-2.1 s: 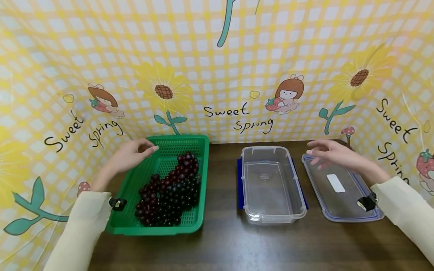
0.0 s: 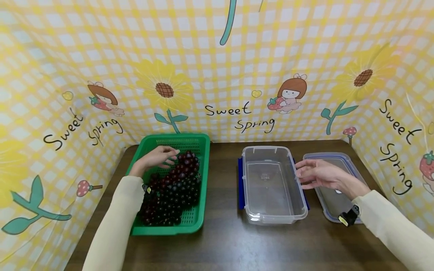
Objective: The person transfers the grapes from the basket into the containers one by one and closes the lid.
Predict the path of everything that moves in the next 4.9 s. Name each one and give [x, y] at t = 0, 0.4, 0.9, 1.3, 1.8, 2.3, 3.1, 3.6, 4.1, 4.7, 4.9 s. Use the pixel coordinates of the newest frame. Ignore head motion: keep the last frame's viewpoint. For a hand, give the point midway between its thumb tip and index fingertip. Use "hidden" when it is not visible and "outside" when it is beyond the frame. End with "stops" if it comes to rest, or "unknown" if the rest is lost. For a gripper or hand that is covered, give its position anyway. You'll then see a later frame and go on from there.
red grape bunch: [182, 168] [182, 168] [182, 168] [184, 168] [184, 168] [185, 167] [183, 161] [182, 153] [190, 145] [213, 138] [222, 136]
left hand: [172, 151] [176, 156] [180, 157] [183, 158] unknown

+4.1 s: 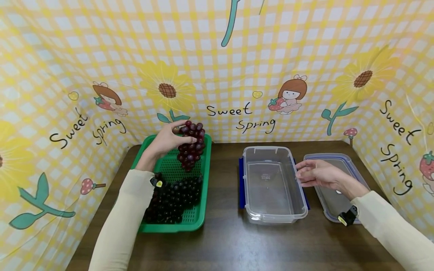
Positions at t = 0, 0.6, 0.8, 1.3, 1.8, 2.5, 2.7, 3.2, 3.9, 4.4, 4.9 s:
red grape bunch: [191, 145] [214, 137] [222, 135] [244, 135] [258, 139] [274, 153] [276, 157] [280, 168] [278, 174] [279, 178] [279, 178]
left hand: [186, 129] [208, 122] [217, 120] [240, 119] [253, 122] [267, 135] [268, 139] [269, 148] [269, 156] [269, 159] [269, 161]

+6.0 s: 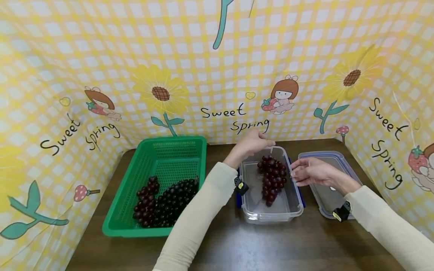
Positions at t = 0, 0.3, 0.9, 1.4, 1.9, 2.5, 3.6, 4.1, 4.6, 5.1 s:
black grape bunch: [182, 192] [182, 192] [182, 192] [182, 192] [182, 192] [186, 189] [187, 191] [185, 189] [183, 187] [178, 178]
black grape bunch: [165, 213] [165, 213] [165, 213] [165, 213] [165, 213] [165, 213] [165, 213] [165, 213] [168, 212] [176, 207]
left hand: [261, 144] [257, 136] [230, 137] [197, 154] [187, 171] [184, 186] [185, 190] [183, 186] [180, 182] [175, 171]

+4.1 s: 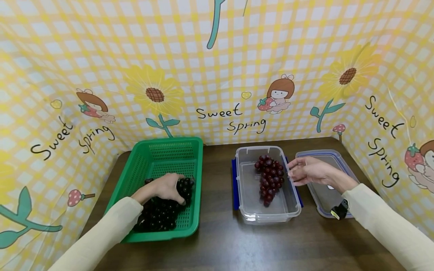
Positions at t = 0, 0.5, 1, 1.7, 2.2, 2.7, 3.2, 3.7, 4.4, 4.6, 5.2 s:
black grape bunch: [180, 193] [178, 190] [172, 182] [162, 166] [156, 160] [148, 157] [160, 146] [180, 144] [206, 144] [212, 146] [232, 154]
black grape bunch: [161, 216] [164, 215] [172, 210] [181, 185] [180, 176] [181, 178] [163, 175] stops
left hand: [180, 188] [177, 184] [171, 173] [162, 155] [157, 148] [153, 146] [165, 138] [186, 133] [211, 134] [217, 134] [229, 142]

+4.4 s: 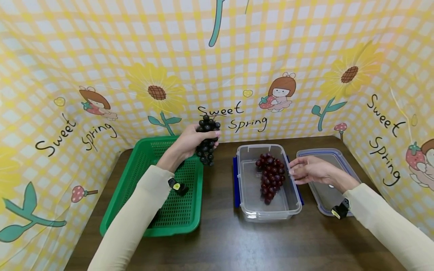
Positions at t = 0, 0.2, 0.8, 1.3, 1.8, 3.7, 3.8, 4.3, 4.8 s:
black grape bunch: [207, 140] [213, 143] [232, 150] [245, 156] [250, 160] [254, 181] [254, 181] [252, 179] [250, 175]
left hand: [213, 132] [219, 132] [230, 140] [236, 144] [243, 148] [248, 169] [249, 170] [248, 168] [248, 163]

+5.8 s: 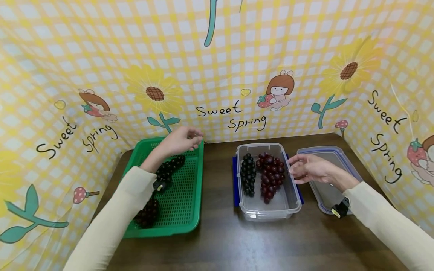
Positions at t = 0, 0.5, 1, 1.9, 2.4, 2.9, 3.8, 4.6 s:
left hand: [196, 138] [170, 155] [162, 160] [160, 163] [162, 166] [162, 167] [164, 168] [167, 169]

